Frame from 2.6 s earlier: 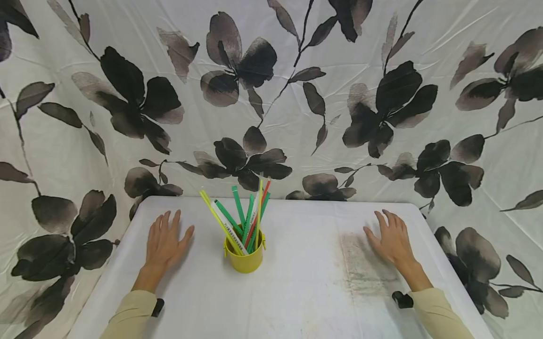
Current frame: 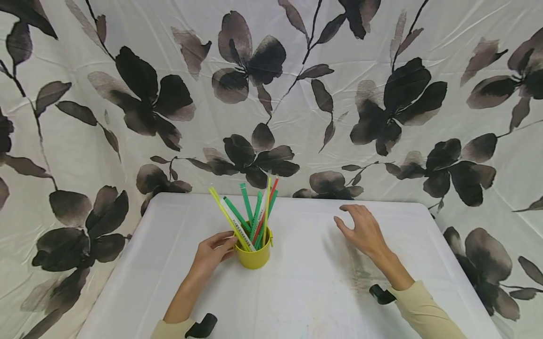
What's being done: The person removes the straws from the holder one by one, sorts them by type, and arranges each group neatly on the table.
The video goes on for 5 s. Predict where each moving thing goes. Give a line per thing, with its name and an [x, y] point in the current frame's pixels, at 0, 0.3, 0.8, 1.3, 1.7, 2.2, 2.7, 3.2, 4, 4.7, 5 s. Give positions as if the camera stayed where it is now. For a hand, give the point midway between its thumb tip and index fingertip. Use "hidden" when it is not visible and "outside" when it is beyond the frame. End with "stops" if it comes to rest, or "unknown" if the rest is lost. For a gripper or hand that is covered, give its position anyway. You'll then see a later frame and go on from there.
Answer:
green wrapped straw: [267, 218] [267, 218] [267, 218] [267, 218] [267, 218] [267, 218] [267, 219] [267, 217] [280, 205] [302, 193] [309, 198]
right hand: [329, 213] [326, 214] [319, 210] [297, 205] [284, 203] [270, 203] [262, 208] [262, 207] [280, 189] [307, 174] [313, 178]

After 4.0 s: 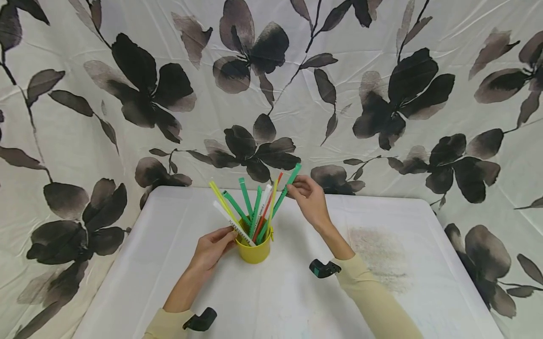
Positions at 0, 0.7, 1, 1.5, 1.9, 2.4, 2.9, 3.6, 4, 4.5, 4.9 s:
green wrapped straw: [281, 199] [303, 187] [311, 192] [315, 217] [311, 237] [304, 259] [303, 271] [304, 274] stops
right hand: [281, 183] [309, 168] [315, 172] [316, 195] [310, 213] [300, 232] [295, 242] [295, 243] [292, 226] [282, 206] [273, 198]

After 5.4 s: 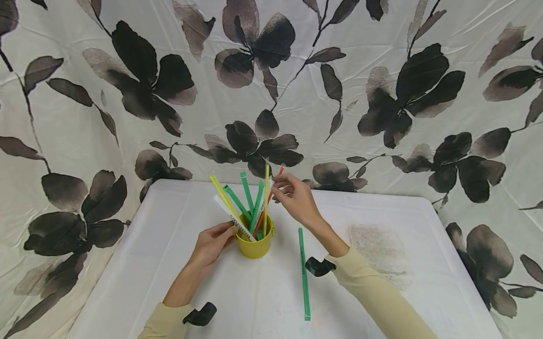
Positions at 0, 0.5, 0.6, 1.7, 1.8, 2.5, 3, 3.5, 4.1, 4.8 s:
white wrapped straw: [263, 200] [263, 200] [263, 200] [266, 201] [267, 200] [279, 177] [301, 164] [319, 176] [312, 226] [297, 269]
right hand: [266, 185] [262, 184] [262, 184] [266, 176] [269, 173] [293, 145] [325, 130] [343, 141] [323, 183] [297, 218]

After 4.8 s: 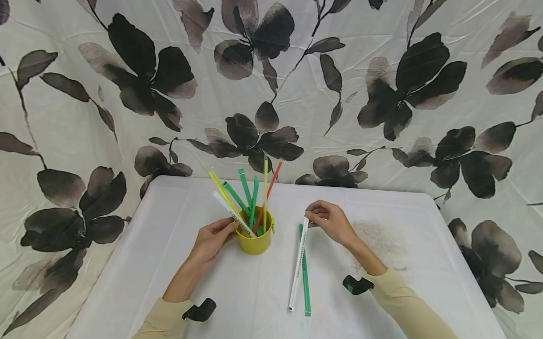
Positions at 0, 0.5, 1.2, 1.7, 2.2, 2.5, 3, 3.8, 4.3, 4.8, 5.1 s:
right hand: [298, 213] [283, 222] [280, 223] [283, 216] [284, 203] [277, 200] [258, 201] [251, 203] [243, 202] [249, 200] [254, 193]

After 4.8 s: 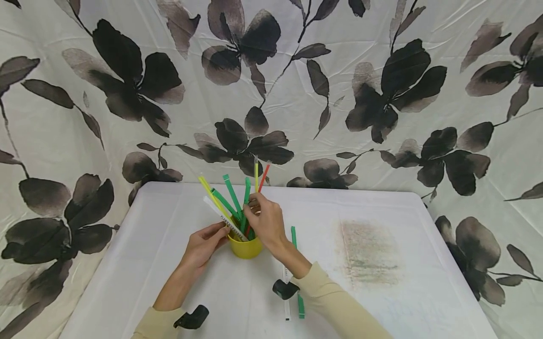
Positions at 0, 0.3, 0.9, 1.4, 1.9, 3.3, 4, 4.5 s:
green wrapped straw: [245, 207] [251, 202] [266, 197] [279, 196] [293, 211] [308, 263] [305, 270] [300, 271]
right hand: [238, 203] [244, 196] [258, 187] [276, 184] [288, 197] [297, 242] [292, 249] [288, 249]

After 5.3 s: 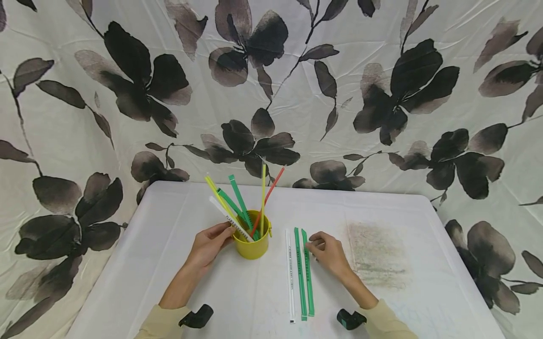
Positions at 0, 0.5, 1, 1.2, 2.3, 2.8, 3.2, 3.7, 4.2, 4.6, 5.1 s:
green wrapped straw: [241, 202] [241, 202] [241, 202] [241, 202] [241, 202] [238, 202] [241, 198] [243, 191] [260, 196] [279, 213] [303, 233]
right hand: [299, 241] [289, 222] [272, 211] [264, 209] [235, 204] [232, 204] [232, 197] [234, 186] [252, 187] [272, 199] [295, 216]

